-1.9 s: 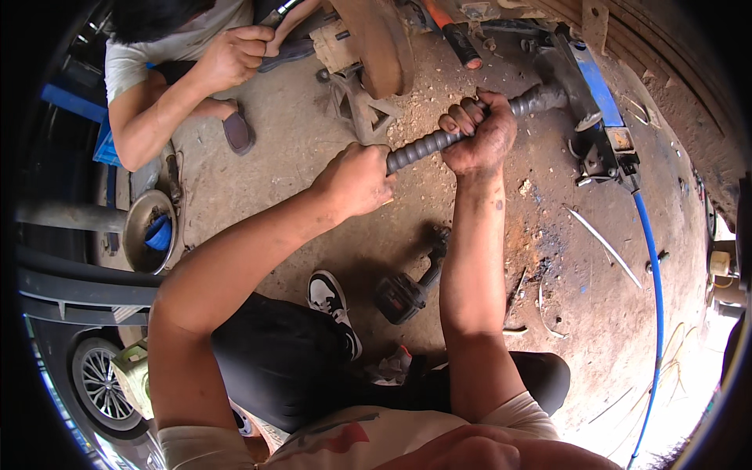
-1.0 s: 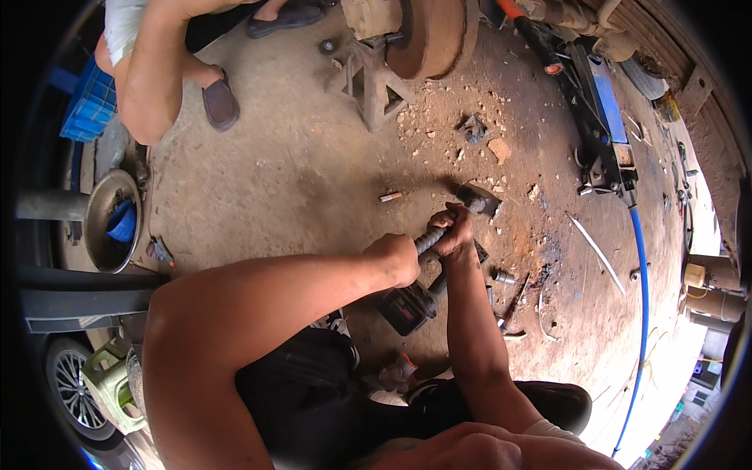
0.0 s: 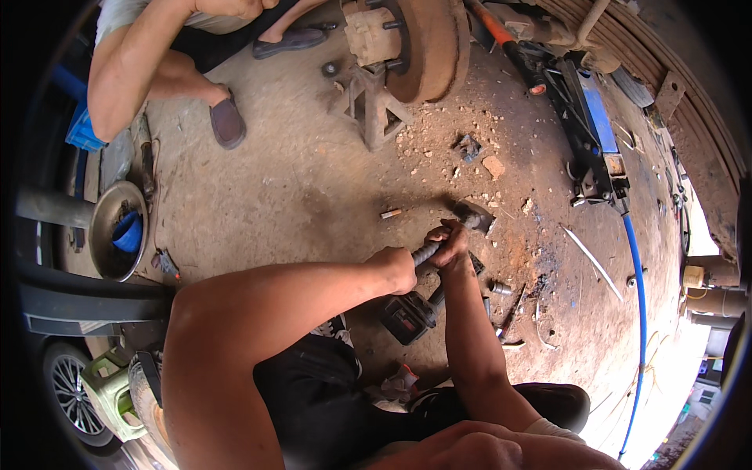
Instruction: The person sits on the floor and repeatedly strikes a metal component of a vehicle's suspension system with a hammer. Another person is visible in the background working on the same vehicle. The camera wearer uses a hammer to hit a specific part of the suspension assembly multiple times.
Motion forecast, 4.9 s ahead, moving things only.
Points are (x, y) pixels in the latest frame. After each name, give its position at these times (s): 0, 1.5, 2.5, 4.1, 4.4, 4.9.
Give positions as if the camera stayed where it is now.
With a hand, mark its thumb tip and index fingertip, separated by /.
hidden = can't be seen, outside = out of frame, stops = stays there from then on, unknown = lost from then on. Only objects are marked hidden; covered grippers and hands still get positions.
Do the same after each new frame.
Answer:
left hand: (402, 277)/(397, 275) (395, 275)/(387, 276) (388, 278)/(385, 276) (381, 279)/(377, 276) (388, 275)/(372, 278) (388, 275)/(371, 277)
right hand: (443, 220)/(450, 231) (437, 220)/(444, 230) (435, 223)/(441, 231) (430, 224)/(436, 233) stops

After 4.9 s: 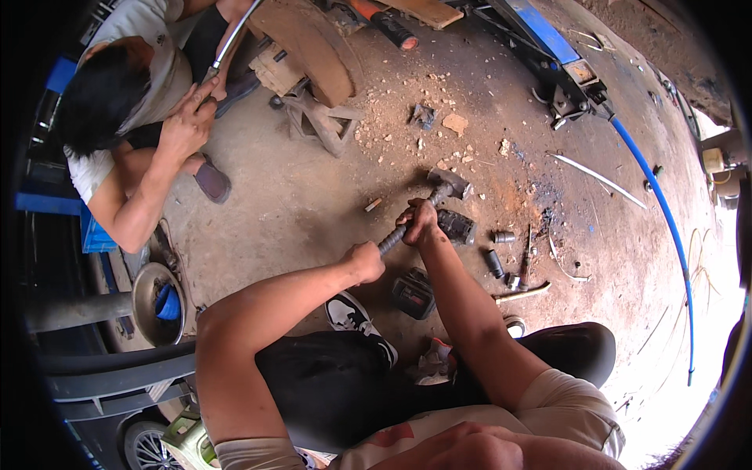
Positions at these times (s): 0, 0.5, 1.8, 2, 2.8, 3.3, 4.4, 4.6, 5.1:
sledgehammer with ribbed metal handle: (415, 216) (414, 217) (414, 222) (408, 234) (414, 221) (429, 216) (425, 219) stops
left hand: (383, 262)/(369, 268) (379, 263)/(365, 270) (358, 295)/(361, 292) (299, 336)/(306, 325) (363, 292)/(357, 268) (414, 266)/(401, 243) (395, 279)/(395, 249) (395, 279)/(397, 250) (395, 279)/(391, 253)
right hand: (410, 202)/(415, 207) (408, 204)/(411, 209) (420, 199)/(427, 205) (432, 197)/(440, 203) (427, 200)/(429, 205) (445, 137)/(459, 156) (439, 69)/(457, 43) (445, 75)/(464, 48) (442, 103)/(457, 82)

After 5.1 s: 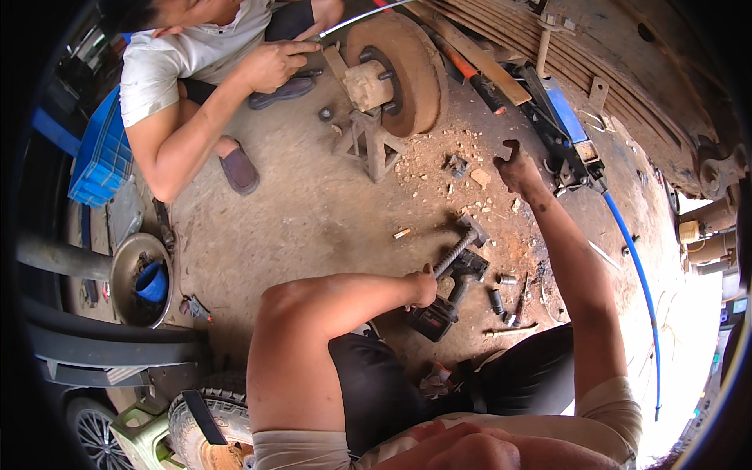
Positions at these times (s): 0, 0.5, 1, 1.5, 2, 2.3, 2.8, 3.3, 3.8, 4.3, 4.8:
left hand: (419, 301)/(417, 277) (418, 301)/(424, 277) (424, 299)/(423, 273) (419, 301)/(418, 275) (425, 299)/(426, 272) (428, 299)/(428, 271) (434, 301)/(436, 273) (431, 299)/(433, 271) stops
right hand: (496, 160)/(508, 146) (504, 139)/(525, 120) (497, 139)/(515, 124) (359, 168)/(359, 158) (363, 164)/(364, 145) (366, 164)/(365, 149) (373, 166)/(371, 157) (367, 170)/(362, 154) (375, 175)/(371, 163) (376, 178)/(373, 165) (430, 205)/(431, 204)

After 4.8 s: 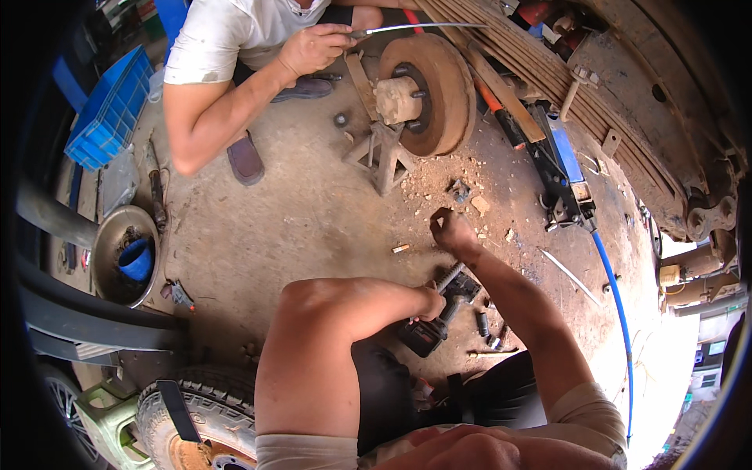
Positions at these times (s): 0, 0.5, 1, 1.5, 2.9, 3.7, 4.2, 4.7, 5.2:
sledgehammer with ribbed metal handle: (449, 278) (444, 279) (443, 282) (444, 278) (439, 277) (432, 278) (442, 283) (436, 292) (436, 291)
left hand: (420, 320)/(425, 292) (416, 317)/(420, 289) (414, 319)/(419, 293) (426, 307)/(419, 290) (419, 307)/(411, 293) (421, 305)/(413, 294) (428, 309)/(425, 299) (425, 318)/(420, 307) (426, 318)/(421, 307)
right hand: (435, 223)/(434, 222) (441, 255)/(451, 259) (442, 261)/(452, 276) (452, 254)/(449, 260) (444, 254)/(446, 260) (442, 254)/(442, 259) (457, 257)/(458, 263) (448, 266)/(451, 270) (447, 265)/(446, 268)

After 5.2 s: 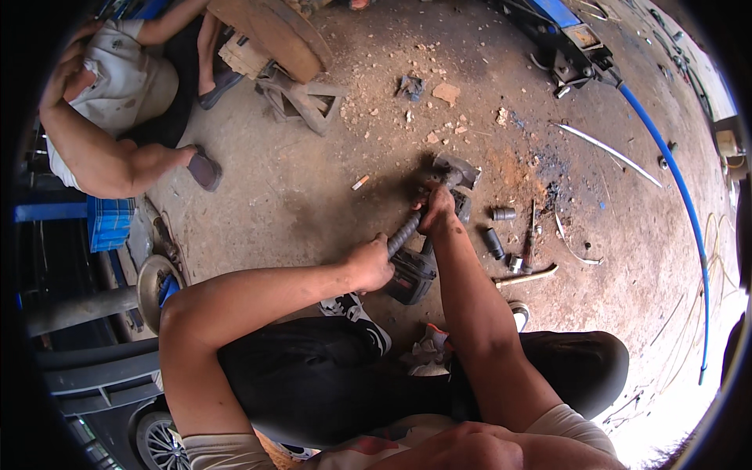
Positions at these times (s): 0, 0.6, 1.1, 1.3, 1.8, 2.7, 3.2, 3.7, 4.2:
sledgehammer with ribbed metal handle: (415, 221) (424, 214) (357, 194) (310, 192) (286, 202) (223, 148) (152, 36) hidden hidden
left hand: (388, 264)/(383, 251) (392, 259)/(386, 247) (338, 245)/(333, 246) (299, 239)/(297, 240) (272, 226)/(273, 230) (190, 178)/(212, 173) (303, 306)/(305, 311) (302, 305)/(301, 308) (324, 302)/(322, 305)
right hand: (427, 183)/(426, 187) (431, 178)/(431, 185) (366, 163)/(362, 174) (339, 158)/(332, 175) (347, 157)/(339, 172) (363, 155)/(355, 167) (369, 191)/(366, 199) (380, 180)/(378, 189) (382, 184)/(381, 194)

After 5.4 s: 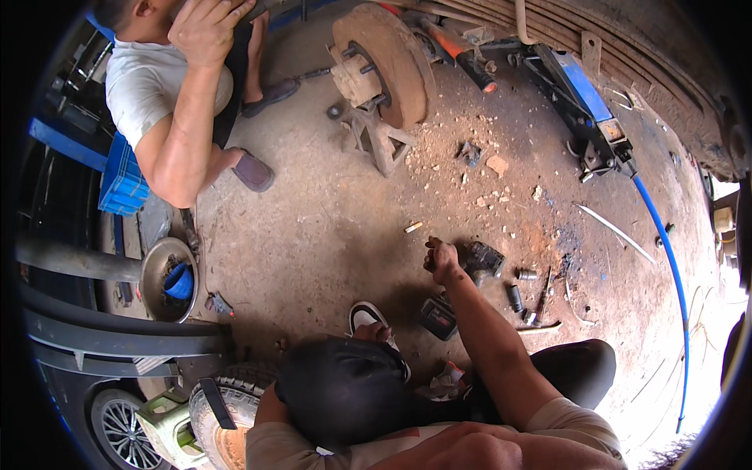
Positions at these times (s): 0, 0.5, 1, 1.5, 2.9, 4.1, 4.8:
left hand: (383, 330)/(377, 333) (388, 331)/(383, 333) (390, 330)/(384, 332) (389, 329)/(383, 332) (389, 330)/(382, 332) (376, 337)/(370, 338) (342, 418)/(329, 405)
right hand: (430, 237)/(427, 244) (430, 238)/(426, 245) (428, 239)/(425, 246) (429, 240)/(425, 247) (428, 241)/(423, 249) (429, 205)/(432, 216) (464, 266)/(465, 260)

